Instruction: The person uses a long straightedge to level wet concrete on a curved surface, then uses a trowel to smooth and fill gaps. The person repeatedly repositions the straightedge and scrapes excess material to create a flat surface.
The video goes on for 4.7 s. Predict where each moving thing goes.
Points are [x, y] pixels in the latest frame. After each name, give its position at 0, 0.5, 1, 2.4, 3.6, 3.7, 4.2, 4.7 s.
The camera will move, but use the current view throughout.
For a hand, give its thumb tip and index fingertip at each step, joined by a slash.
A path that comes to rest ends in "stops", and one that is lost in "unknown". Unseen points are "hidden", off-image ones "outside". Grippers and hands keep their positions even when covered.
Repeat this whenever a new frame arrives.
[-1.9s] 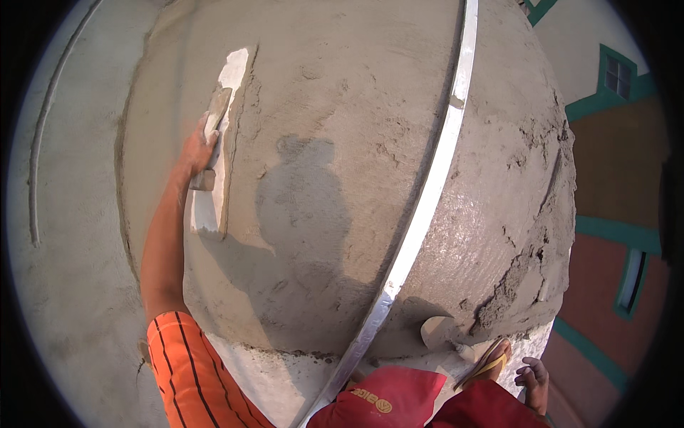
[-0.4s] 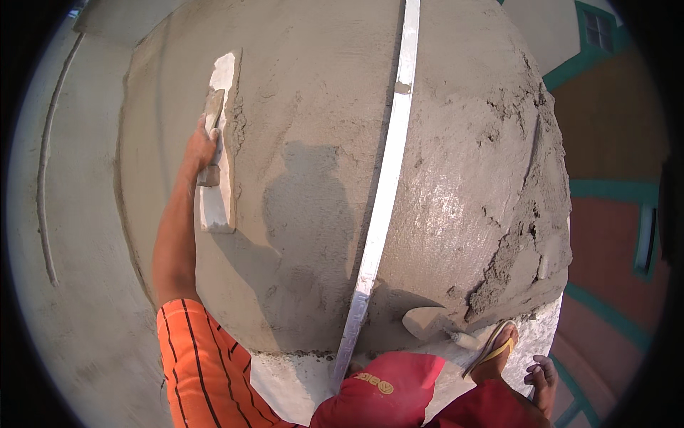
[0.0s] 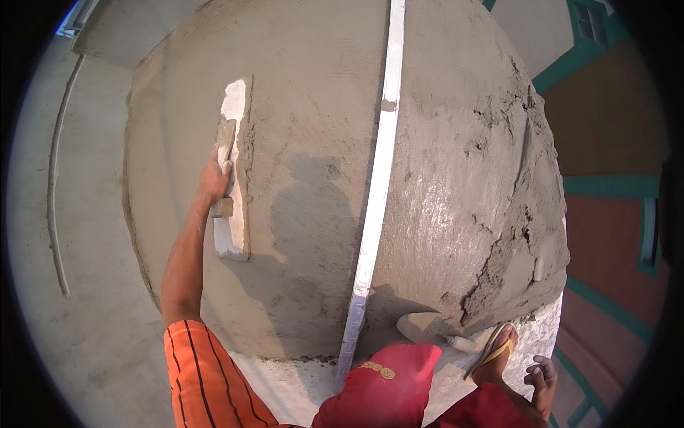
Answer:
long rectangular plastering float: [232, 168] [242, 179] [265, 183] [297, 195] [249, 217] [245, 254] [249, 304] [280, 306]
left hand: [228, 163]/[213, 144] [239, 176]/[224, 152] [258, 185]/[247, 156] [294, 209]/[276, 177] [245, 213]/[228, 191] [242, 256]/[223, 234] [249, 300]/[228, 287] [286, 312]/[262, 292]
right hand: [536, 369]/[536, 361] [532, 369]/[531, 360] [529, 367]/[529, 357] [525, 362]/[524, 351] [526, 369]/[525, 358] [524, 367]/[523, 356] [512, 365]/[512, 352] [508, 356]/[507, 343]

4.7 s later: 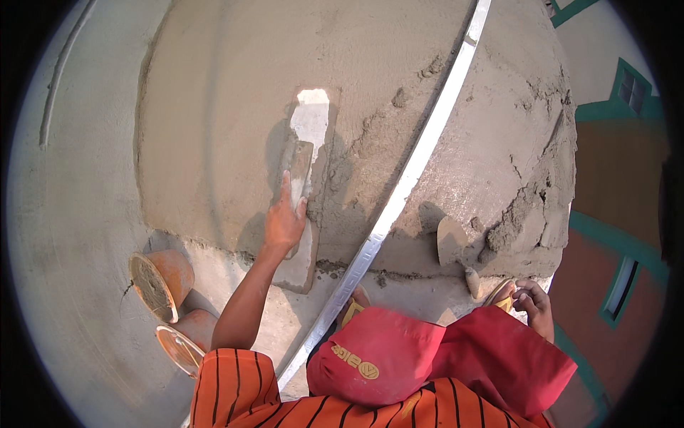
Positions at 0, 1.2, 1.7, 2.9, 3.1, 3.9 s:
long rectangular plastering float: [303, 184] [379, 149] [412, 104] [451, 125] stops
long aluminium straightedge: [398, 203] [398, 203] [398, 203] [405, 127] [408, 123] [629, 138]
left hand: [302, 198]/[281, 169] [368, 155]/[355, 123] [376, 104]/[366, 74] [337, 281]/[330, 282] [337, 286]/[328, 288] [561, 278]/[471, 279]
right hand: [521, 296]/[518, 285] [520, 302]/[516, 289] [525, 304]/[522, 291] [498, 276]/[496, 260] [495, 278]/[495, 263] [518, 252]/[518, 235]

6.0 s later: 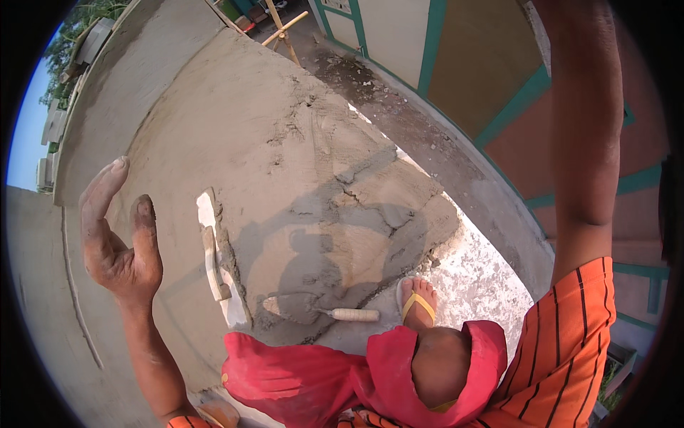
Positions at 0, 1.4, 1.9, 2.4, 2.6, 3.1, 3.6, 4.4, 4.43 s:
long aluminium straightedge: [540, 32] [353, 171] [369, 151] [381, 153] [386, 155] [389, 159] [394, 165] [389, 165] [388, 168]
left hand: [140, 202]/[116, 166] [257, 160]/[249, 134] [292, 142]/[285, 117] [317, 149]/[312, 126] [315, 151]/[310, 127] [326, 143]/[326, 118] [322, 124]/[335, 97] [322, 117]/[325, 105] [324, 119]/[327, 107]
right hand: outside [477, 224]/[489, 200] [431, 208]/[445, 193] [411, 192]/[424, 183] [411, 190]/[423, 180] [409, 191]/[422, 179] [423, 211]/[434, 182] [457, 238]/[456, 216] [457, 240]/[457, 218]

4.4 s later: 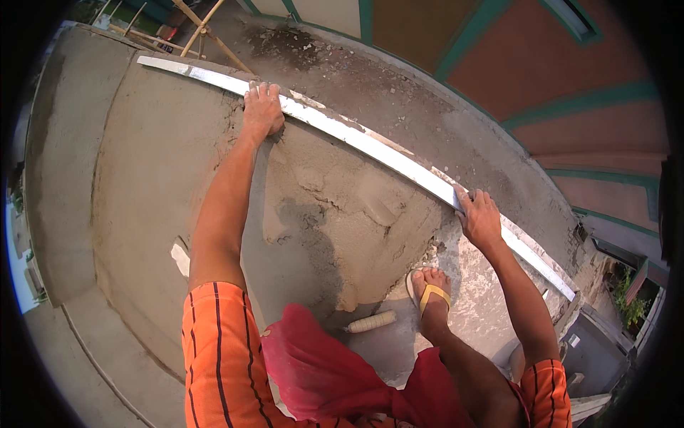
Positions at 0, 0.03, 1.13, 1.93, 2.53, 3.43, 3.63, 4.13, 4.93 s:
long aluminium straightedge: [369, 146] [368, 149] [376, 140] [369, 125] [379, 133] [378, 144] [366, 136] [358, 141] [360, 167]
left hand: [272, 106]/[272, 91] [275, 108]/[275, 93] [272, 98]/[277, 79] [278, 91]/[281, 74] [271, 92]/[276, 74] [270, 96]/[275, 78] [263, 94]/[268, 75] [262, 101]/[265, 85] [268, 126]/[270, 113]
right hand: [464, 212]/[459, 189] [464, 215]/[460, 191] [464, 211]/[462, 186] [464, 193]/[460, 166] [460, 191]/[457, 162] [460, 203]/[460, 176] [450, 197]/[450, 170] [449, 203]/[450, 177] [453, 231]/[455, 206]

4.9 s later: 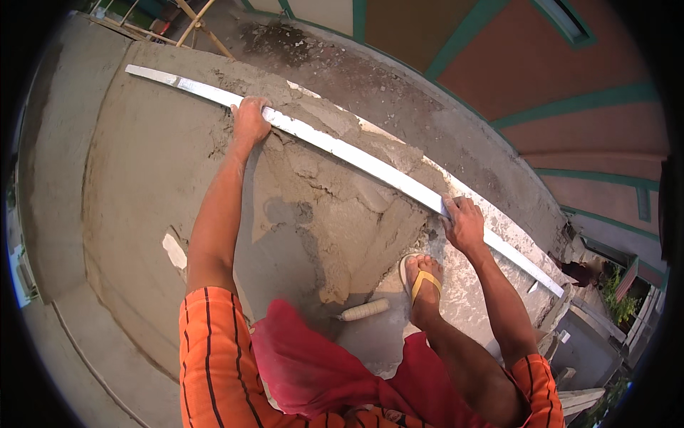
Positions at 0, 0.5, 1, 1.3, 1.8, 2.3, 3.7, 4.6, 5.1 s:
long aluminium straightedge: [351, 155] [339, 157] [329, 169] [329, 168] [331, 175] [338, 187] [340, 197] [355, 297] [393, 306]
pointed trowel with pale wooden handle: [337, 317] [337, 317] [337, 317] [337, 317] [337, 317] [337, 317] [337, 317] [339, 309] [342, 288]
left hand: [260, 117]/[263, 105] [248, 127]/[254, 115] [223, 140]/[226, 119] [224, 135]/[216, 128] [223, 141]/[216, 135] [218, 148]/[213, 143] [255, 192]/[234, 178] [334, 303]/[336, 280] [336, 308]/[316, 277]
right hand: [443, 218]/[444, 193] [439, 215]/[437, 190] [444, 214]/[442, 199] [440, 214]/[437, 193] [445, 218]/[442, 200] [442, 228]/[439, 210] [463, 235]/[461, 211] [363, 337]/[353, 329] [358, 314]/[359, 301]

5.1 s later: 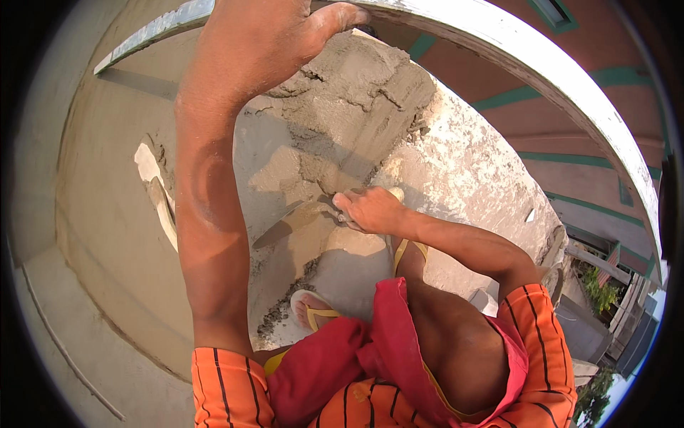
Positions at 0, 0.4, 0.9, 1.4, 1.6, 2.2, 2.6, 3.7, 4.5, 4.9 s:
long aluminium straightedge: [417, 9] [428, 8] [443, 9] outside [533, 15] outside outside outside [458, 0] [471, 11]
pointed trowel with pale wooden handle: [326, 208] [363, 167] [349, 67] [357, 79] [296, 89] [351, 48] [334, 162] [354, 181] [405, 139] [349, 86]
left hand: [357, 12]/outside [363, 3]/outside [368, 14]/outside [358, 1]/outside outside outside outside outside outside outside
right hand: [347, 222]/[348, 204] [385, 188]/[389, 173] [362, 76]/[369, 66] [368, 91]/[377, 87] [308, 96]/[319, 87] [363, 51]/[370, 55] [353, 159]/[363, 150] [378, 186]/[387, 180] [415, 140]/[416, 156] [346, 85]/[344, 96]

